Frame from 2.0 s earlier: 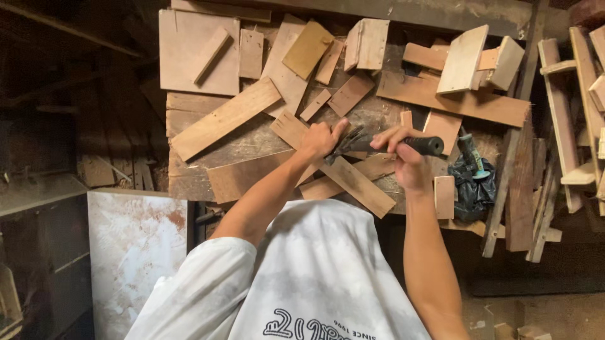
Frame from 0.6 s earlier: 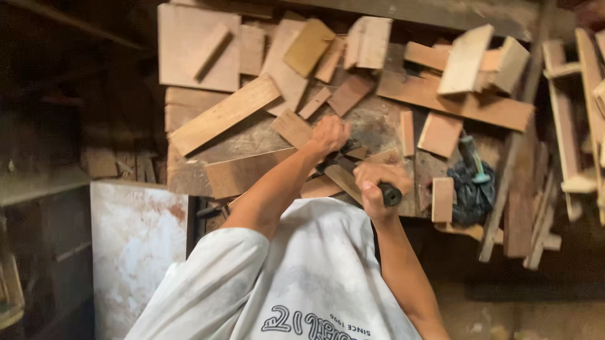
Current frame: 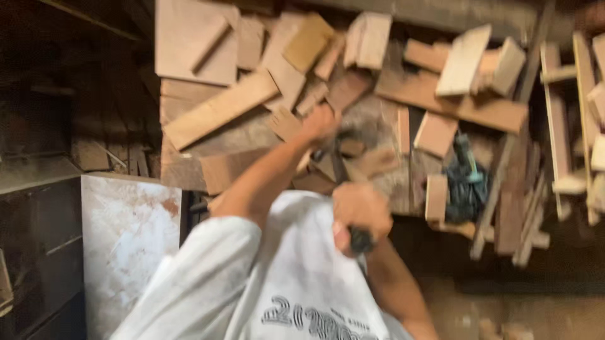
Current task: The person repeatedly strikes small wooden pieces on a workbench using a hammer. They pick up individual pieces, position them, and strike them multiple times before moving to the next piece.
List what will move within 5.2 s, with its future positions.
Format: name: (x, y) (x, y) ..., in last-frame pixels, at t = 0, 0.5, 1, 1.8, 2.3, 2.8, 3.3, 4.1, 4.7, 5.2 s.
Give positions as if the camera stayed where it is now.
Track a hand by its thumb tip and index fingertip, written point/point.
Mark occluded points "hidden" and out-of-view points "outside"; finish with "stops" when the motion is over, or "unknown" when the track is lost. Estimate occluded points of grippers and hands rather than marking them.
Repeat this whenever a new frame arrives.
black claw hammer: (342, 184) (409, 149) (404, 150) (319, 138) (307, 142) (306, 143) (308, 138) (308, 138) (310, 142) (312, 137)
long reddish-brown plank: (289, 174) (302, 164) (299, 156) (289, 175) stops
left hand: (338, 115)/(328, 123) (336, 113)/(327, 116) (337, 123)/(328, 113) (330, 138)/(330, 132) (317, 145)/(317, 135) (318, 139)/(302, 135) (343, 136)/(350, 131) (370, 123)/(373, 118) (332, 119)/(328, 103) (322, 131)/(315, 117)
right hand: (336, 211)/(344, 218) (482, 169)/(470, 178) (454, 187)/(444, 185) (379, 169)/(382, 163) (375, 171)/(376, 167) (412, 153)/(411, 153) (377, 146)/(380, 143) (383, 141)/(384, 135) (342, 127)/(344, 126) (380, 141)/(384, 138)

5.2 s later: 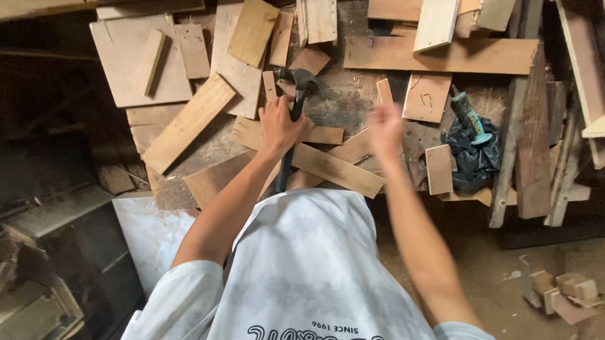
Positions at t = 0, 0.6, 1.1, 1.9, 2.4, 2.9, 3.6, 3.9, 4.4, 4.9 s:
black claw hammer: (295, 121) (339, 108) (351, 118) (351, 118) (351, 118) (351, 118) (351, 118) (351, 118) (351, 118) (355, 131)
long pale plank with dark stains: (308, 158) (308, 158) (308, 158) (308, 158) (308, 158) (308, 158) (303, 155) (293, 138) (331, 102) (276, 145)
long reddish-brown plank: (272, 172) (264, 169) (256, 175) (167, 172) (156, 119) (163, 152) stops
wide tan plank: (188, 123) (188, 123) (188, 123) (194, 133) (238, 81) (182, 100) (172, 105) (157, 120) (168, 123) (168, 123)
left hand: (303, 113)/(292, 100) (265, 155)/(247, 134) (275, 184)/(261, 148) (205, 188)/(165, 169) (180, 115)/(132, 113) (145, 152)/(154, 149) (192, 142)/(151, 129) (183, 132)/(159, 125) (297, 152)/(269, 106) (293, 156)/(287, 122)
right hand: (372, 110)/(376, 105) (333, 120)/(343, 111) (313, 143)/(320, 124) (235, 111)/(223, 98) (262, 127)/(272, 102) (204, 146)/(211, 127) (289, 168)/(297, 138) (272, 147)/(283, 117) (320, 90)/(357, 84) (346, 158)/(362, 142)

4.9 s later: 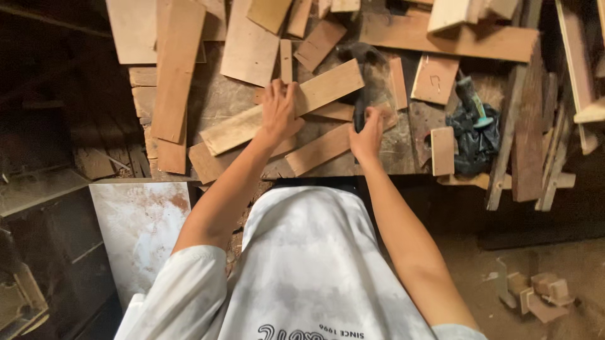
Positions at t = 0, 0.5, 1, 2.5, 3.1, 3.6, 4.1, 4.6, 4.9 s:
black claw hammer: (360, 99) (364, 96) (388, 122) (358, 119) (372, 139) (353, 130) (364, 129) (373, 133) (373, 144)
long pale plank with dark stains: (282, 108) (266, 106) (277, 120) (266, 115) (264, 119) (260, 120) (262, 121) (263, 116) (261, 115)
left hand: (299, 119)/(297, 81) (320, 111)/(320, 81) (328, 111)/(332, 88) (326, 114)/(334, 90) (319, 122)/(330, 101) (318, 121)/(328, 98) (318, 121)/(328, 100) (321, 118)/(329, 101) (324, 112)/(328, 96)
right hand: (351, 124)/(368, 108) (368, 117)/(372, 119) (379, 140)/(388, 125) (352, 122)/(360, 123) (364, 144)/(365, 151) (346, 135)/(353, 143) (355, 136)/(360, 138) (366, 139)/(364, 150) (366, 148)/(367, 156)

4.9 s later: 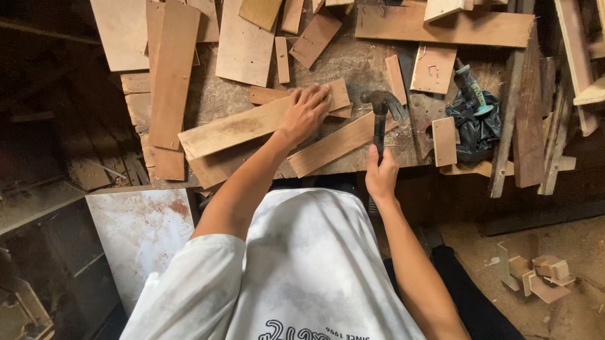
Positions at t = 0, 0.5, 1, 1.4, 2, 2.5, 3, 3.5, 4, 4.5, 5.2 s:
black claw hammer: (378, 142) (374, 146) (370, 147) (372, 139) (354, 133) (383, 135) (392, 102) (384, 111) (345, 143) (336, 141) (344, 133)
long pale plank with dark stains: (264, 120) (280, 134) (280, 140) (277, 140) (275, 139) (275, 138) (275, 137) (275, 136) (277, 137) (279, 137) (274, 133)
right hand: (371, 146)/(373, 155) (368, 148)/(367, 158) (367, 145)/(361, 157) (365, 150)/(365, 155) (348, 140)/(350, 145) (374, 138)/(381, 130) (375, 114)/(400, 106) (376, 117)/(386, 118) (350, 134)/(338, 144) (338, 134)/(324, 142) (340, 135)/(343, 139)

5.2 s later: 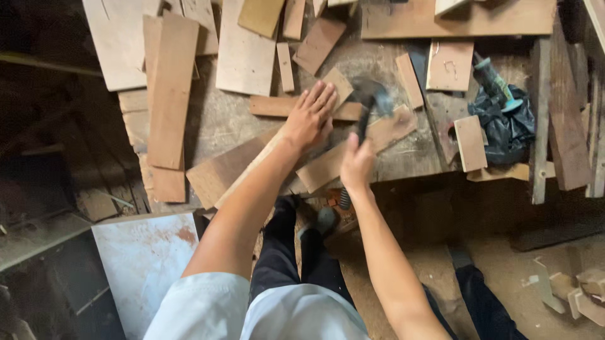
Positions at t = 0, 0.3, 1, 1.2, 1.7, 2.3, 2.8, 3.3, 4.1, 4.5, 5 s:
black claw hammer: (360, 134) (363, 136) (392, 135) (400, 140) (408, 119) (387, 135) (373, 136) (391, 134) (397, 119) (383, 132) (384, 147)
right hand: (356, 136)/(359, 143) (355, 138)/(354, 143) (387, 141)/(398, 143) (381, 151)/(401, 144) (385, 138)/(408, 128) (378, 135)/(381, 138) (365, 139)/(366, 145) (384, 139)/(392, 132) (382, 126)/(389, 132) (376, 135)/(379, 129) (378, 138)/(378, 154)

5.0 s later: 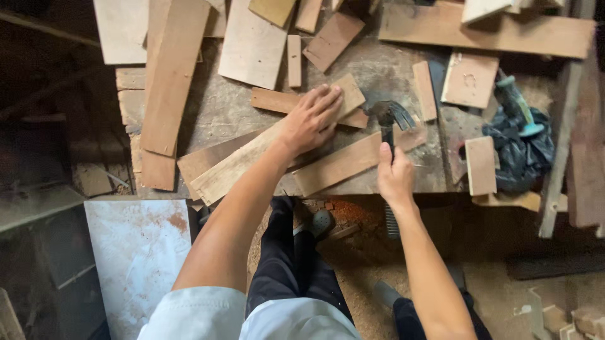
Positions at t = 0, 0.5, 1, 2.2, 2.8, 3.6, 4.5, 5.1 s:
black claw hammer: (389, 156) (406, 154) (394, 150) (375, 146) (408, 139) (433, 135) (429, 151) (408, 111)
long pale plank with dark stains: (278, 140) (266, 134) (271, 134) (273, 134) (272, 137) (273, 140) (259, 96) (254, 84)
left hand: (334, 126)/(342, 97) (330, 140)/(343, 108) (335, 141)/(346, 107) (334, 136)/(347, 106) (335, 131)/(347, 105) (334, 134)/(345, 105) (333, 121)/(346, 108) (328, 113)/(338, 108)
right hand: (383, 146)/(381, 162) (399, 154)/(404, 155) (389, 145)/(380, 159) (370, 148)/(368, 154) (400, 146)/(404, 142) (414, 126)/(418, 120) (413, 130)/(419, 124) (394, 109)/(405, 119)

